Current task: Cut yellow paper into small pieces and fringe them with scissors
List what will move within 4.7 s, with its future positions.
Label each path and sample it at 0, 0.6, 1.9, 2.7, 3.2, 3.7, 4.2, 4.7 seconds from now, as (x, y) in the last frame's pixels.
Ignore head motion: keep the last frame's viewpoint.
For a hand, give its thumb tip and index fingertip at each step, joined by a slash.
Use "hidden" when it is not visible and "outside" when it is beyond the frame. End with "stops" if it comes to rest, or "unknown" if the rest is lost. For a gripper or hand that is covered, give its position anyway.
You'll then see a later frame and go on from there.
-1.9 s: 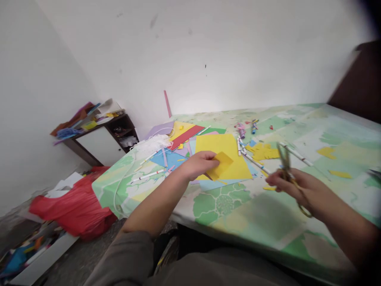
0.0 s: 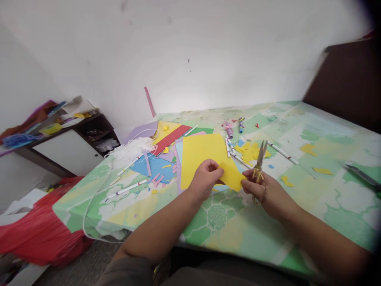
gold-handled scissors: (258, 169) (255, 175) (247, 187) (247, 185) (246, 186) (248, 187) (259, 190) (272, 186)
yellow paper rectangle: (231, 176) (232, 190) (226, 156) (226, 154) (225, 153) (230, 157) (241, 166) (251, 160)
left hand: (225, 171)/(219, 168) (239, 189)/(238, 193) (232, 157)/(229, 158) (239, 162)/(234, 158) (238, 161)/(233, 156) (241, 165)/(238, 160) (253, 177)/(250, 174) (264, 177)/(267, 181)
right hand: (239, 180)/(243, 176) (241, 184)/(245, 182) (235, 187)/(238, 190) (235, 187)/(241, 193) (233, 188)/(241, 195) (241, 188)/(239, 194) (249, 188)/(242, 188) (267, 189)/(250, 187)

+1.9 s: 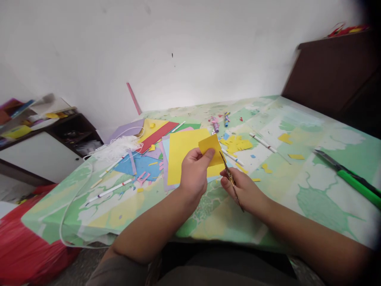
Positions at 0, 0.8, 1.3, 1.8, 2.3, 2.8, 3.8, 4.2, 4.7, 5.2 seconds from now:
gold-handled scissors: (230, 176) (230, 175) (230, 176) (231, 176) (240, 178) (250, 173) (274, 152) (266, 156) (262, 156) (256, 157)
yellow paper rectangle: (211, 149) (211, 148) (210, 147) (214, 151) (226, 159) (237, 153) (236, 155) (234, 166) (226, 155) (226, 154)
left hand: (214, 148)/(211, 150) (220, 152)/(216, 149) (219, 152)/(215, 148) (222, 155)/(219, 151) (233, 165)/(231, 163) (242, 164)/(245, 168) (240, 164)/(245, 165) (233, 171)/(233, 171) (225, 150)/(224, 157) (235, 162)/(231, 160)
right hand: (218, 178)/(222, 180) (219, 177)/(226, 183) (218, 179)/(225, 185) (223, 178)/(224, 184) (229, 176)/(225, 178) (244, 175)/(232, 176) (270, 148)/(248, 154) (263, 153)/(243, 164) (252, 155)/(237, 162) (233, 165)/(238, 165)

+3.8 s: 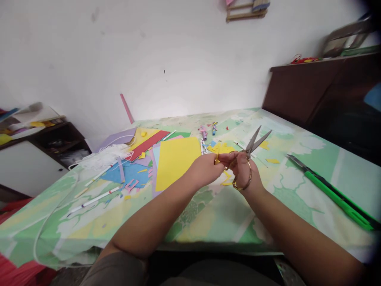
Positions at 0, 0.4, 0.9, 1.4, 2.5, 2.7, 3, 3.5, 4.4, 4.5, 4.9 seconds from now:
gold-handled scissors: (246, 155) (239, 158) (236, 159) (233, 160) (215, 175) (213, 174) (213, 174) (214, 175) (227, 173) (231, 171) (245, 160)
yellow paper rectangle: (217, 159) (214, 168) (207, 159) (208, 159) (196, 152) (195, 149) (194, 148) (196, 152) (218, 155) (222, 153) (244, 141)
left hand: (220, 166)/(224, 168) (214, 174)/(214, 174) (206, 154)/(206, 161) (215, 165)/(213, 163) (204, 156)/(202, 154) (202, 154)/(202, 155) (201, 154)/(201, 154) (203, 155)/(203, 156) (220, 164)/(220, 168) (224, 163)/(224, 166) (245, 155)/(242, 156)
right hand: (242, 151)/(227, 158) (235, 156)/(222, 166) (228, 158)/(218, 165) (214, 168)/(219, 168) (206, 178)/(217, 186) (205, 179)/(217, 187) (204, 179)/(213, 187) (206, 181)/(213, 187) (219, 176)/(210, 174) (222, 174)/(214, 174) (228, 161)/(230, 172)

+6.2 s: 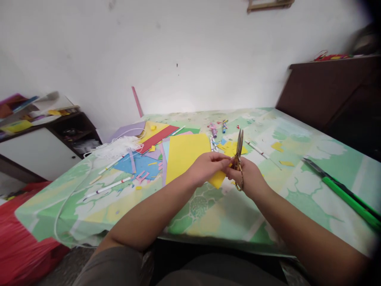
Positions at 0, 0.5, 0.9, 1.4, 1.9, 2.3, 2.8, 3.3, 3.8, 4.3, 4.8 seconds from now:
gold-handled scissors: (238, 159) (231, 169) (233, 168) (219, 177) (228, 172) (223, 178) stops
yellow paper rectangle: (227, 161) (212, 166) (213, 176) (210, 176) (209, 172) (209, 173) (208, 174) (209, 178) (208, 173) (204, 167) (205, 172)
left hand: (232, 161)/(230, 161) (216, 167)/(214, 163) (216, 174)/(212, 168) (218, 180)/(213, 169) (214, 173)/(214, 175) (213, 173)/(216, 176) (215, 176)/(216, 179) (215, 173)/(217, 179) (215, 175)/(217, 177) (210, 169)/(212, 175) (213, 172)/(214, 180)
right hand: (220, 167)/(227, 168) (224, 176)/(238, 179) (218, 178)/(225, 178) (220, 181)/(221, 181) (220, 180)/(230, 180) (218, 187)/(231, 187) (218, 188)/(232, 189) stops

